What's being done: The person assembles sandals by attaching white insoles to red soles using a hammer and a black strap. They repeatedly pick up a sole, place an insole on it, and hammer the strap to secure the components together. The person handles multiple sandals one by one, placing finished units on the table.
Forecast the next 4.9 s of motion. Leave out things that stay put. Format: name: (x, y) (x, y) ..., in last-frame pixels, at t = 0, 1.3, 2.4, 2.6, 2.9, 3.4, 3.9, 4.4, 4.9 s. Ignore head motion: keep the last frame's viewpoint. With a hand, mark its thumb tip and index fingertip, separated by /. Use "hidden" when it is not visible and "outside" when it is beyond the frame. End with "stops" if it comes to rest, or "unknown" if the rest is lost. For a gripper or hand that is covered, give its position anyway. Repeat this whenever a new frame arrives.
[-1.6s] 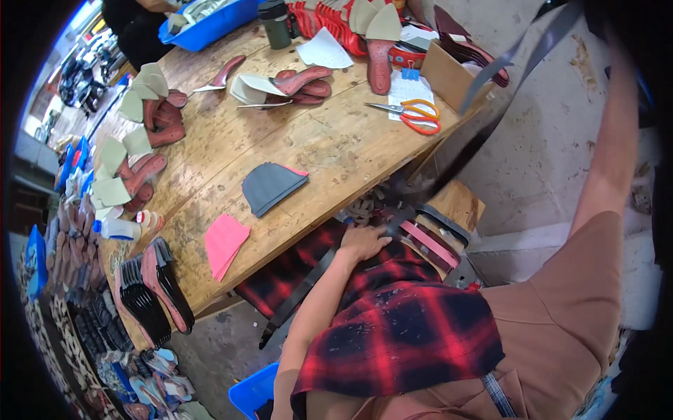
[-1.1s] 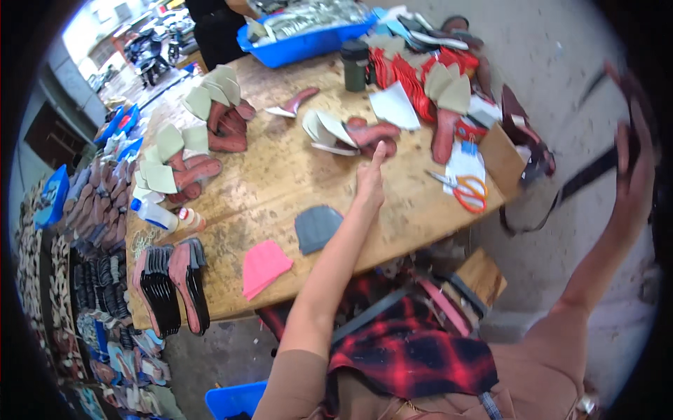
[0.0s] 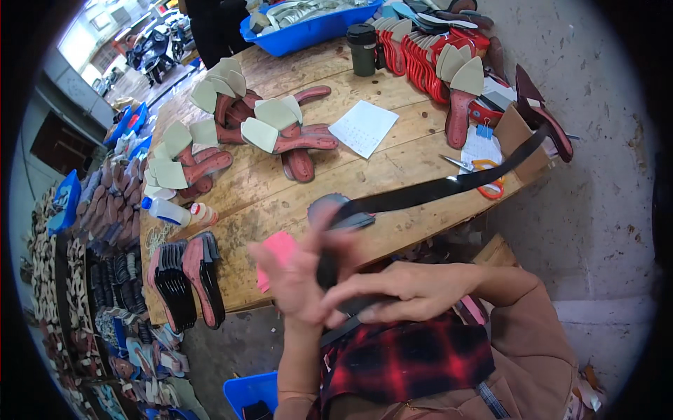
long black strap: (421, 193) (376, 210) (383, 190) (378, 228) (354, 259) (371, 224) (422, 200) (428, 210) (429, 217)
white paper sheet: (363, 128) (373, 114) (395, 93) stops
dark gray toe cover piece: hidden hidden hidden hidden hidden (374, 180) (398, 256) (333, 222) (328, 215)
small black thread snips: hidden hidden hidden hidden hidden (416, 175) (463, 233) (464, 261) (444, 261)
left hand: (244, 253)/(315, 219) (360, 305)/(351, 279) (325, 218)/(329, 211) (180, 246)/(175, 234) (106, 302)/(104, 292) (324, 283)/(326, 276) (391, 244)/(395, 238) (327, 205)/(315, 198) (289, 261)/(324, 230)
right hand: (374, 311)/(333, 290) (373, 112)/(380, 105) (377, 253)/(379, 259) (410, 266)/(410, 263) (404, 234)/(398, 224) (402, 194)/(403, 196) (447, 264)/(449, 251) (452, 279)/(442, 272) (434, 266)/(416, 261)

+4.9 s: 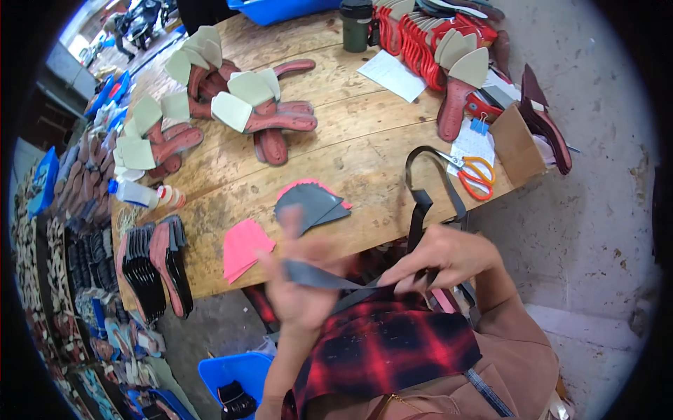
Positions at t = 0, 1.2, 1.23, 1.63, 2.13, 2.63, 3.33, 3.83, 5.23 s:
long black strap: (415, 226) (423, 187) (423, 185) (421, 177) (374, 213) (381, 214) (371, 224) (413, 199) (373, 191)
red insole with white pad: (262, 119) (262, 119) (262, 119) (262, 119) (262, 120) (262, 121) (312, 216) (325, 239) (339, 257)
small black thread snips: (426, 276) hidden hidden (381, 179) (394, 170) (391, 178) (390, 167) (372, 189) hidden
left hand: (254, 263)/(295, 228) (353, 215)/(342, 182) (355, 208)/(345, 171) (338, 162)/(321, 139) (241, 103)/(208, 114) (237, 105)/(217, 103) (277, 171)/(271, 165) (288, 190)/(281, 188) (313, 296)/(312, 227)
right hand: (414, 279)/(395, 273) (359, 218)/(354, 206) (355, 212)/(352, 203) (354, 183)/(353, 161) (371, 171)/(369, 168) (372, 177)/(367, 178) (361, 167)/(358, 164) (348, 193)/(348, 193) (391, 139)/(386, 134)

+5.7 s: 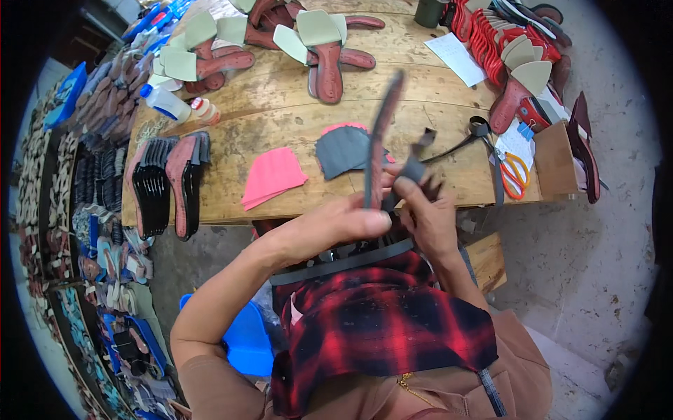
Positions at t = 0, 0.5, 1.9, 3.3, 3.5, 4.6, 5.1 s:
long black strap: (421, 157) (421, 158) (409, 167) (425, 155) (420, 147) (407, 169) (454, 174)
red insole with white pad: (379, 157) (405, 232) (395, 213) (380, 217) (398, 231) (350, 237) (353, 159)
small black thread snips: (432, 190) (457, 186) hidden (458, 177) (466, 161) (453, 133) hidden
left hand: (381, 218)/(383, 219) (367, 293)/(384, 222) (380, 265)/(379, 210) (396, 249)/(385, 197) (386, 240)/(389, 223) (392, 270)/(386, 200) (398, 157)/(375, 108)
right hand: (404, 180)/(391, 176) (437, 196)/(428, 189) (439, 196)/(431, 191) (445, 168)/(425, 170) (454, 158)/(439, 172) (430, 121)/(414, 134) (414, 171)/(403, 160)

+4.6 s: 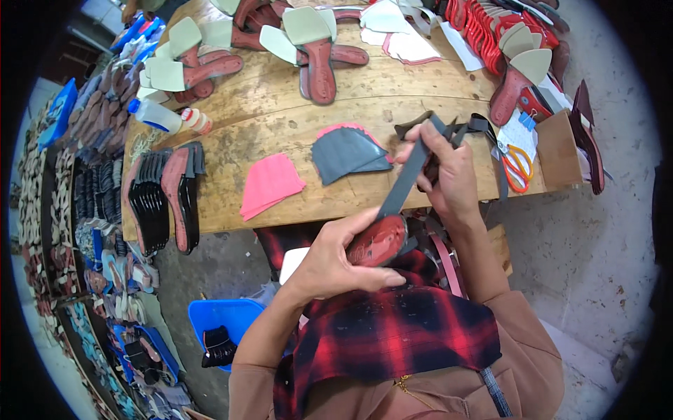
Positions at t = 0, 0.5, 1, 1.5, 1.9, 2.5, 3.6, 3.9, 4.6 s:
long black strap: (408, 173) (452, 176) (451, 169) (467, 177) (495, 187) (458, 110) (449, 125) (458, 117) (458, 117)
red insole with white pad: (352, 250) (350, 167) (367, 204) (393, 190) (426, 168) (431, 161) (393, 186) (395, 195) (392, 192)
small black thread snips: (454, 134) hidden hidden hidden hidden (483, 111) hidden hidden hidden
left hand: (396, 282)/(387, 209) (398, 163)/(370, 111) (363, 116)/(357, 107) (360, 123)/(362, 118) (426, 205)/(413, 143) (420, 199)/(422, 149) (388, 223)/(380, 163) (386, 234)/(392, 177) (381, 215)/(371, 160)
right hand: (429, 123)/(413, 137) (415, 178)/(403, 166) (406, 176)/(395, 164) (397, 254)/(419, 172) (445, 205)/(439, 132) (449, 109)/(446, 117) (417, 161)/(402, 169) (414, 164)/(398, 162) (396, 204)/(406, 161)

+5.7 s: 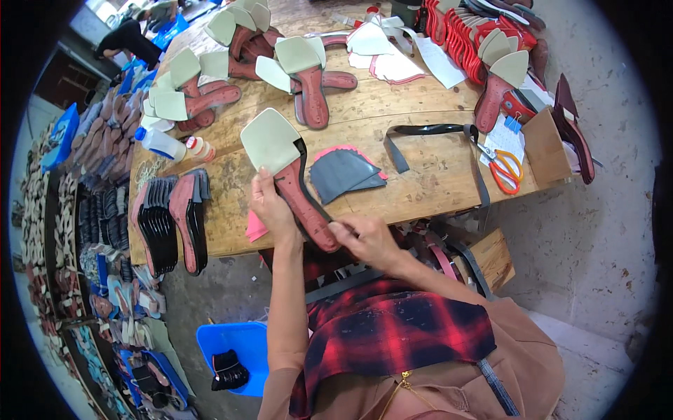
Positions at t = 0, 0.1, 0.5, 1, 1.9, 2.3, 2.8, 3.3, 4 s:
long black strap: (447, 129) (447, 129) (447, 129) (447, 129) (447, 129) (447, 129) (447, 129) (447, 129) (495, 192)
dark gray toe cover piece: (341, 174) (341, 174) (341, 174) (341, 174) (316, 183) (333, 192) (328, 195) (349, 194) hidden
red insole with white pad: (291, 181) (295, 182) (319, 200) (324, 213) (306, 220) (288, 226) (327, 224) (349, 211) (182, 208)
small black thread snips: hidden hidden (354, 183) (351, 199) (345, 228) (373, 172) (368, 181) (394, 179) (531, 199)
left hand: (260, 170)/(275, 164) (272, 178)/(287, 170) (306, 185)/(328, 171) (297, 195)/(318, 182) (328, 219)/(325, 210) (283, 223)/(284, 212) (327, 238)/(332, 226) (362, 258)/(331, 226) (198, 227)/(184, 227)
right hand: (334, 228)/(339, 228) (348, 223)/(354, 217) (334, 180)/(331, 193) (323, 175)/(322, 189) (340, 207)/(332, 201) (353, 175)/(352, 185) (354, 184)/(351, 199) (376, 175)/(367, 184) (484, 184)/(474, 158)

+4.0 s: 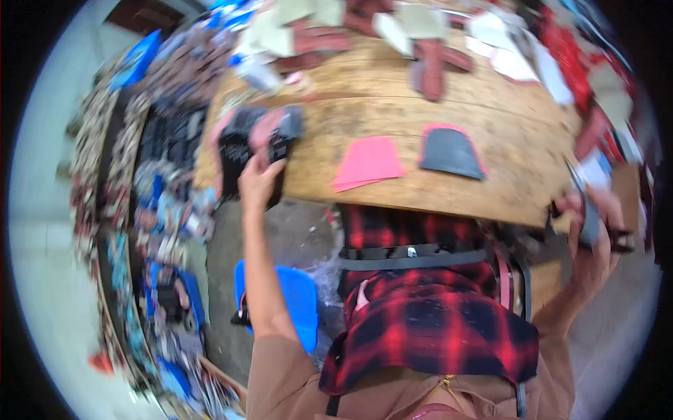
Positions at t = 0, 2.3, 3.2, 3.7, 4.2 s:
long black strap: (587, 220) (517, 208) (516, 209) (521, 200) (498, 234)
red insole with white pad: (429, 49) (380, 35) (348, 80) stops
red insole with white pad: (447, 56) (447, 56) (430, 38) (487, 169) (475, 214)
small black thread snips: (618, 240) (535, 194) (535, 192) (527, 156) (517, 203)
left hand: (281, 164)/(264, 161) (341, 21)/(337, 18) (406, 28)/(402, 19) (475, 120)/(471, 100) (450, 199)/(440, 202)
right hand: (587, 209)/(585, 182) (523, 187)/(518, 189) (524, 185)/(519, 188) (507, 151)/(500, 153) (494, 200)/(486, 202)

